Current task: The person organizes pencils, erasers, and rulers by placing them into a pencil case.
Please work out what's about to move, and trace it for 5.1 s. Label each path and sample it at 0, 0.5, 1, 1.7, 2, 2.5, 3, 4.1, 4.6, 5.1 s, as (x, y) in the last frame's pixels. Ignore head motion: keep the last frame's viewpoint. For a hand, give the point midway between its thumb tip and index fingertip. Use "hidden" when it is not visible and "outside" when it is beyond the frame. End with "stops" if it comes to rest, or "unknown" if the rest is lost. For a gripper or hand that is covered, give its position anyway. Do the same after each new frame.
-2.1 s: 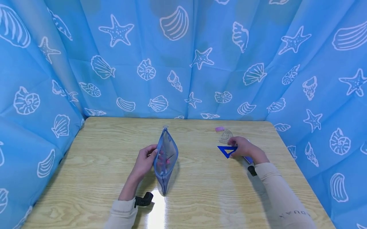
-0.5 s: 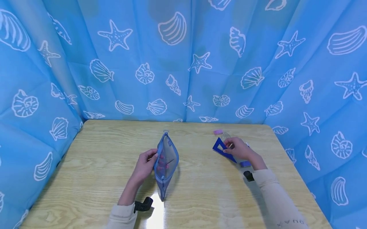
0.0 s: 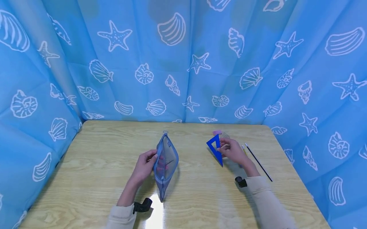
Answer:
blue triangle ruler: (216, 148) (211, 150) (204, 152) (194, 154) (190, 153) (184, 150) (178, 150) (174, 151) stops
right hand: (219, 144) (215, 145) (209, 146) (199, 147) (195, 146) (189, 144) (184, 143) (178, 143) stops

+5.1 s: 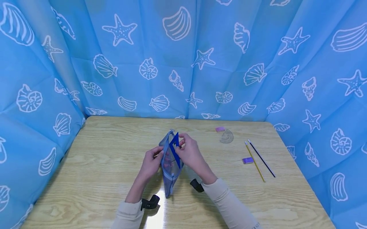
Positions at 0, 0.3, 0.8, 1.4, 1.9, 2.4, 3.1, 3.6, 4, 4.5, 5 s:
right hand: (180, 140) (179, 142) (177, 146) (189, 144) (203, 145) (210, 145) (215, 136) (222, 128) (222, 127) (221, 129) (220, 129)

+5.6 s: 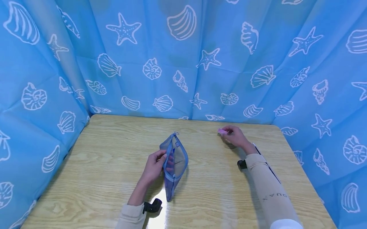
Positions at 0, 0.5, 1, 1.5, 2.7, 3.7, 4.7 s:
pink eraser: (222, 132) (222, 132) (221, 133) (218, 136) (196, 146) (184, 153) (178, 163)
right hand: (224, 132) (224, 133) (222, 134) (218, 136) (197, 147) (187, 153) (181, 163)

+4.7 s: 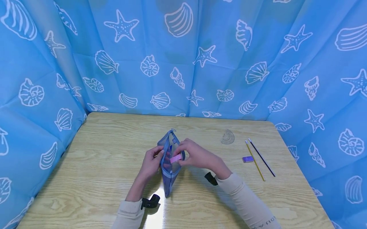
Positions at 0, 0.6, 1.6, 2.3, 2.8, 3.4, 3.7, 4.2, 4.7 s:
pink eraser: (176, 158) (174, 167) stops
right hand: (179, 158) (177, 160) (200, 151) (215, 140) (226, 133) (230, 134) (228, 133) stops

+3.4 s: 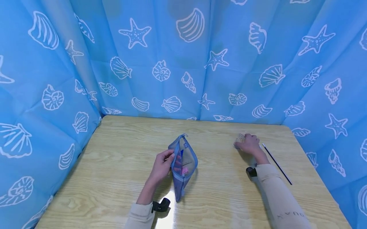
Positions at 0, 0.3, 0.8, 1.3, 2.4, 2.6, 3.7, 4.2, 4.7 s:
clear plastic protractor: (240, 139) (240, 139) (239, 139) (238, 140) (234, 141) (234, 141) (230, 144) stops
right hand: (242, 138) (241, 137) (239, 138) (239, 139) (236, 143) (237, 142) (235, 146) stops

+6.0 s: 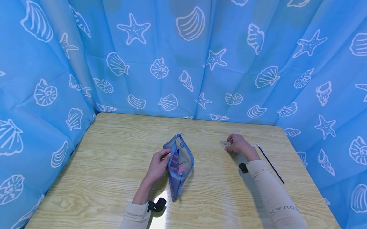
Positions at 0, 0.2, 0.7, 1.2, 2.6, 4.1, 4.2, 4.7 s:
clear plastic protractor: (225, 144) (225, 145) (224, 146) (225, 146) (225, 148) (232, 156) stops
right hand: (228, 144) (228, 144) (227, 145) (229, 148) (229, 148) (233, 159) stops

